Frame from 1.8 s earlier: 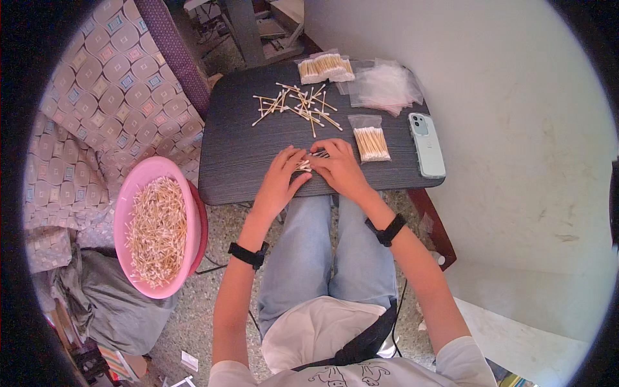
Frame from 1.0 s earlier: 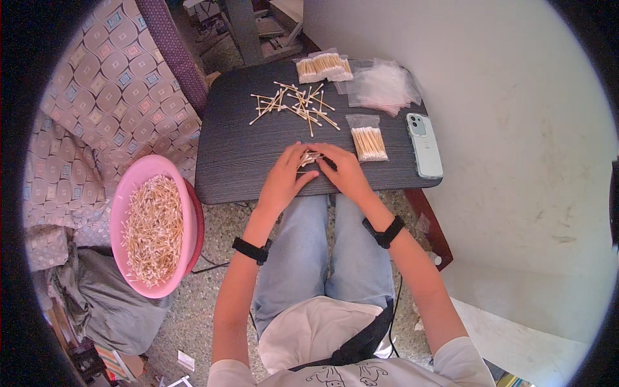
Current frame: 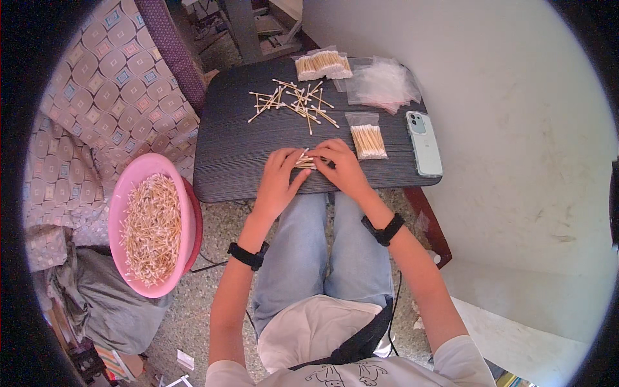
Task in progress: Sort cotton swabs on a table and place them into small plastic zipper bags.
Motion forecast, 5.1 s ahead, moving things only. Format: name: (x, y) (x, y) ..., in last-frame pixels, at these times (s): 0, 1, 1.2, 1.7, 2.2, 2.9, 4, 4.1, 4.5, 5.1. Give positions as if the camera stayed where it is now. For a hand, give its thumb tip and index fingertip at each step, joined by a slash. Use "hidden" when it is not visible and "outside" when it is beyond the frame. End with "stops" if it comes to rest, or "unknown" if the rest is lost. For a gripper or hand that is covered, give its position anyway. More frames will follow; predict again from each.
small batch of cotton swabs: (315, 115) (315, 115) (315, 115) (315, 115) (313, 109) (305, 101) (305, 145) (305, 145) (304, 145) (312, 143)
left hand: (306, 172)/(300, 151) (295, 164)/(294, 151) (295, 159)/(295, 148) (303, 160)/(302, 140) (302, 159)/(300, 144) (303, 155)/(301, 143) (296, 145)/(294, 138) (298, 149)/(296, 140) (297, 147)/(296, 141) (295, 148)/(304, 138)
right hand: (315, 161)/(310, 153) (311, 166)/(308, 156) (311, 162)/(310, 154) (307, 146)/(308, 136) (321, 132)/(326, 115) (311, 117)/(307, 99) (314, 143)/(312, 136) (313, 149)/(312, 141) (311, 144)/(312, 138) (329, 139)/(317, 132)

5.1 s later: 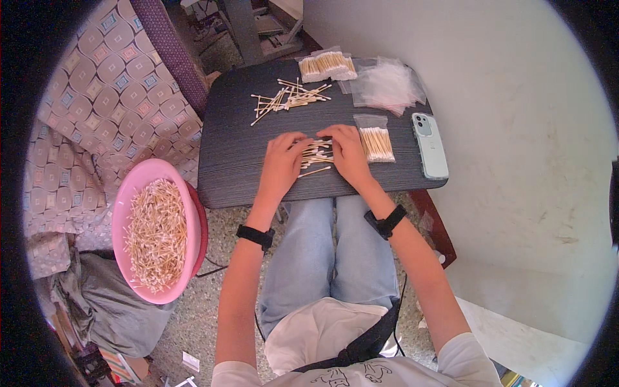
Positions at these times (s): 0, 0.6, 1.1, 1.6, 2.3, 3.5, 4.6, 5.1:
left hand: (300, 151)/(309, 141) (307, 149)/(308, 135) (304, 147)/(304, 130) (302, 157)/(312, 141) (301, 154)/(310, 131) (281, 168)/(280, 164) (290, 186)/(289, 163) (289, 186)/(281, 163)
right hand: (335, 142)/(322, 135) (325, 144)/(321, 136) (328, 138)/(326, 135) (334, 133)/(326, 127) (344, 143)/(337, 129) (343, 152)/(338, 148) (338, 169)/(337, 159) (340, 163)/(341, 158)

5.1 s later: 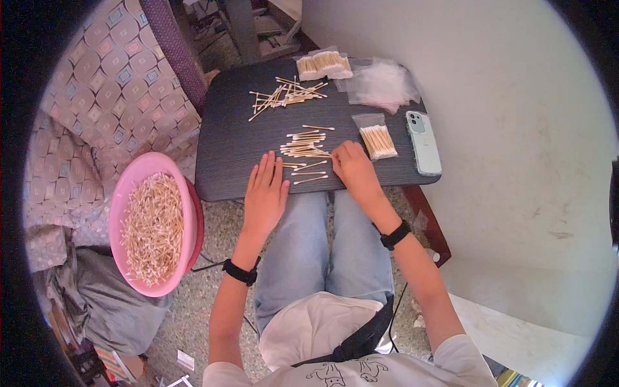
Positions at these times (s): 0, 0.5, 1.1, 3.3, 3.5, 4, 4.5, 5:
left hand: (285, 181)/(278, 158) (296, 182)/(283, 159) (297, 185)/(292, 162) (276, 149)/(268, 133) (284, 151)/(275, 134) (272, 149)/(264, 131) (295, 140)/(286, 121) (303, 143)/(296, 125)
right hand: (336, 159)/(337, 154) (324, 161)/(323, 156) (323, 161)/(321, 155) (319, 150)/(333, 127) (307, 161)/(326, 133) (305, 168)/(316, 133) (315, 136)/(311, 113) (315, 137)/(312, 115)

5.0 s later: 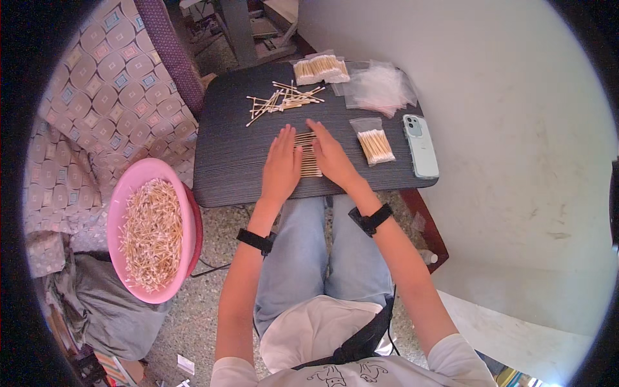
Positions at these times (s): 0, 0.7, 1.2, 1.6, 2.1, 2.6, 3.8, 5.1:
small zipper bag of cotton swabs: (373, 143) (373, 143) (373, 143) (373, 143) (373, 143) (373, 143) (373, 143) (370, 168)
bundle of cotton swabs: (309, 166) (304, 166) (304, 168) (303, 167) (302, 169) (303, 176) (342, 230) (392, 179)
left hand: (301, 148)/(294, 129) (279, 143)/(272, 123) (299, 184)/(297, 158) (296, 180)/(296, 160) (294, 177)/(302, 161) (293, 177)/(295, 170) (338, 229)/(330, 228) (358, 182)/(364, 172)
right hand: (313, 141)/(310, 120) (317, 149)/(319, 124) (315, 184)/(311, 160) (318, 178)/(310, 159) (312, 177)/(310, 165) (311, 176)/(311, 172) (346, 234)/(349, 237) (395, 186)/(400, 192)

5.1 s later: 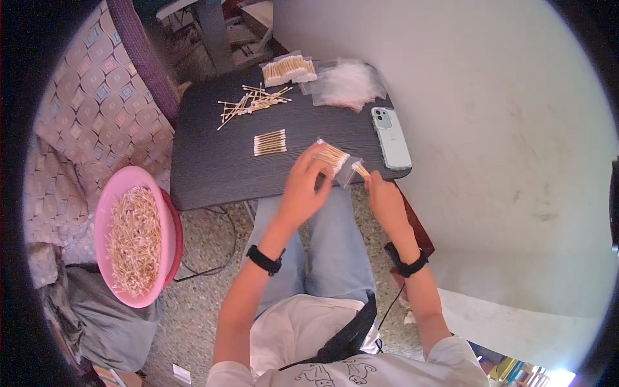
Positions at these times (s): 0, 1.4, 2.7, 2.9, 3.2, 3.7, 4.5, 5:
small zipper bag of cotton swabs: (336, 162) (326, 166) (329, 168) (330, 168) (331, 171) (330, 171) (327, 168) (323, 164)
bundle of cotton swabs: (363, 172) (335, 185) (330, 181) (329, 181) (334, 185) hidden hidden hidden
left hand: (326, 177)/(330, 166) (331, 189)/(323, 164) (317, 166)/(319, 155) (322, 171)/(322, 157) (322, 171)/(322, 155) (322, 171)/(321, 156) (331, 179)/(318, 150) (332, 173)/(325, 148)
right hand: (366, 179)/(372, 185) (342, 193)/(342, 194) (337, 190)/(342, 192) (329, 187)/(335, 190) (340, 190)/(340, 194) (336, 186)/(333, 192) (340, 186)/(347, 169) (333, 168)/(338, 148)

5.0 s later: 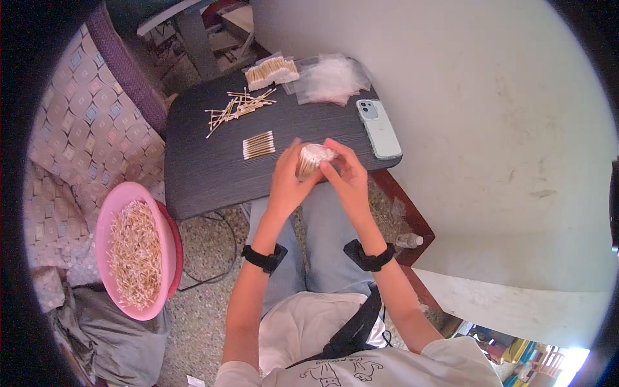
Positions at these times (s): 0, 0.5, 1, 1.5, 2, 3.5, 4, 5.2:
left hand: (323, 169)/(314, 145) (320, 174)/(314, 157) (315, 165)/(313, 158) (309, 148)/(316, 141) (303, 149)/(305, 140) (313, 159)/(308, 145) (310, 149)/(314, 144) (310, 149)/(311, 150)
right hand: (323, 164)/(327, 144) (316, 160)/(309, 152) (319, 166)/(314, 151) (315, 152)/(315, 143) (313, 157)/(310, 145) (321, 148)/(318, 141) (321, 145)/(316, 143) (329, 139)/(324, 148)

